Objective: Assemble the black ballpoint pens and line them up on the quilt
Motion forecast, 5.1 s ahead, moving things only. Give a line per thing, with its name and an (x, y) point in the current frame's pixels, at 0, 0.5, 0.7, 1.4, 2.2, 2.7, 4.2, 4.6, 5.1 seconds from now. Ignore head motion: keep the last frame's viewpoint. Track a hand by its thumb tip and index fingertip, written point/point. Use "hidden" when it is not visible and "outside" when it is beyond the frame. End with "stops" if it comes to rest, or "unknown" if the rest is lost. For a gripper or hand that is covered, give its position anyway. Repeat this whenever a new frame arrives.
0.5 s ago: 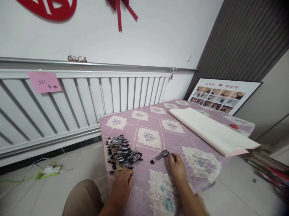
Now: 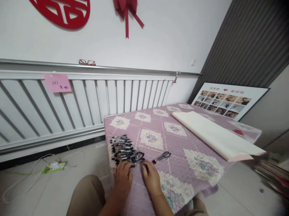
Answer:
black ballpoint pen: (126, 167) (125, 168) (125, 170) (125, 172) (126, 175) (126, 174) (127, 173) (128, 175) (128, 175)
left hand: (129, 170)/(132, 164) (124, 174)/(129, 168) (124, 175)/(129, 169) (130, 174)/(132, 170) (131, 175)/(132, 174) (131, 175)/(133, 175) (129, 174)/(132, 172) (130, 175)/(132, 174) (131, 175)/(133, 175)
right hand: (144, 166)/(142, 165) (139, 167)/(136, 165) (138, 166)/(134, 164) (136, 165)/(135, 165) (137, 167)/(134, 165) (137, 166)/(135, 166) (141, 172)/(138, 171) (139, 175)/(136, 173) (139, 175)/(137, 175)

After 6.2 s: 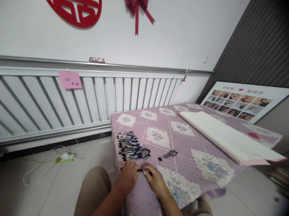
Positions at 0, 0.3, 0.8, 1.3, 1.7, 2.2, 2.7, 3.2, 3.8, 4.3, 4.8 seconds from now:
clear pen cap with black clip: hidden hidden hidden hidden hidden hidden hidden (146, 158) (145, 163) (153, 166) (149, 169)
right hand: (145, 172)/(143, 172) (144, 170)/(142, 171) (144, 171)/(142, 169) (144, 171)/(143, 173) (144, 171)/(143, 174) (144, 172)/(142, 172) (148, 167)/(146, 165) (149, 163)/(145, 156) (148, 165)/(145, 160) (154, 168)/(152, 163) (151, 170)/(148, 167)

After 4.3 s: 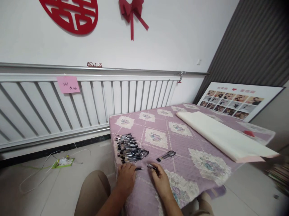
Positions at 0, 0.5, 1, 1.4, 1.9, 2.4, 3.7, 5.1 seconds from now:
black ballpoint pen: (134, 169) (134, 170) (137, 171) (137, 171) (138, 174) (140, 174) (168, 160) (169, 160)
clear pen cap with black clip: (151, 167) (148, 170) (144, 172) (144, 171) (144, 175) hidden (173, 157) (175, 157)
right hand: (152, 169)/(150, 164) (150, 171)/(146, 168) (146, 173)/(142, 171) (147, 172)/(143, 169) (144, 176)/(141, 173) (147, 176)/(143, 174) (172, 160)/(169, 158) (174, 161)/(174, 161)

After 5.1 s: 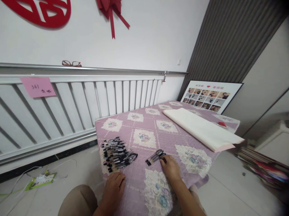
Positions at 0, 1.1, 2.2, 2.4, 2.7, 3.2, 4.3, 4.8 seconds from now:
left hand: (124, 180)/(126, 178) (124, 179)/(126, 178) (122, 179)/(126, 177) (120, 179)/(124, 171) (119, 179)/(124, 170) (119, 179)/(123, 171) (119, 179)/(124, 172) (119, 178)/(124, 174)
right hand: (162, 159)/(161, 159) (165, 160)/(165, 155) (164, 160)/(165, 155) (164, 161)/(164, 156) (163, 162)/(163, 157) (144, 169)/(143, 167) (127, 172)/(124, 173) (133, 166)/(132, 165)

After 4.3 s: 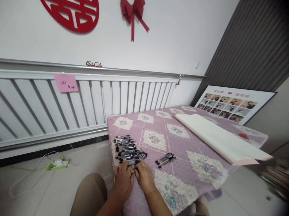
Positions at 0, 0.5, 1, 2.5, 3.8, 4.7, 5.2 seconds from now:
black ballpoint pen: (128, 167) (132, 167) (133, 167) (134, 170) stops
left hand: (130, 174)/(134, 169) (130, 173)/(135, 170) (137, 171)/(139, 165) (138, 171)/(141, 170) stops
right hand: (138, 169)/(135, 169) (144, 165)/(143, 164) (149, 166)/(147, 164) (146, 171)/(144, 169) (144, 172)/(142, 171) stops

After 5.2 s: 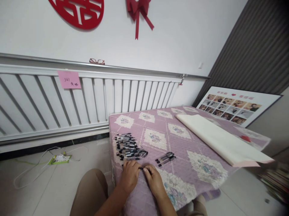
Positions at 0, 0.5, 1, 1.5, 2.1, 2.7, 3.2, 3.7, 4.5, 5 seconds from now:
black ballpoint pen: (136, 168) (136, 168) (136, 168) (136, 168) (138, 168) (138, 167) (138, 166) (136, 164) (133, 159) (134, 159)
left hand: (138, 169)/(141, 168) (138, 169)/(141, 168) (138, 168)/(141, 168) (138, 169)/(142, 168) (138, 168)/(140, 169) (137, 168)/(140, 168) (136, 168)/(140, 166) (135, 166)/(139, 163) (133, 162)/(136, 159) (134, 162)/(136, 159)
right hand: (144, 168)/(143, 169) (144, 170)/(143, 168) (144, 169)/(143, 169) (144, 169)/(142, 168) (149, 166)/(147, 166) (151, 165)/(149, 163) (150, 165)/(148, 164) (150, 165)/(148, 163) (145, 159)/(143, 154) (145, 159)/(144, 153)

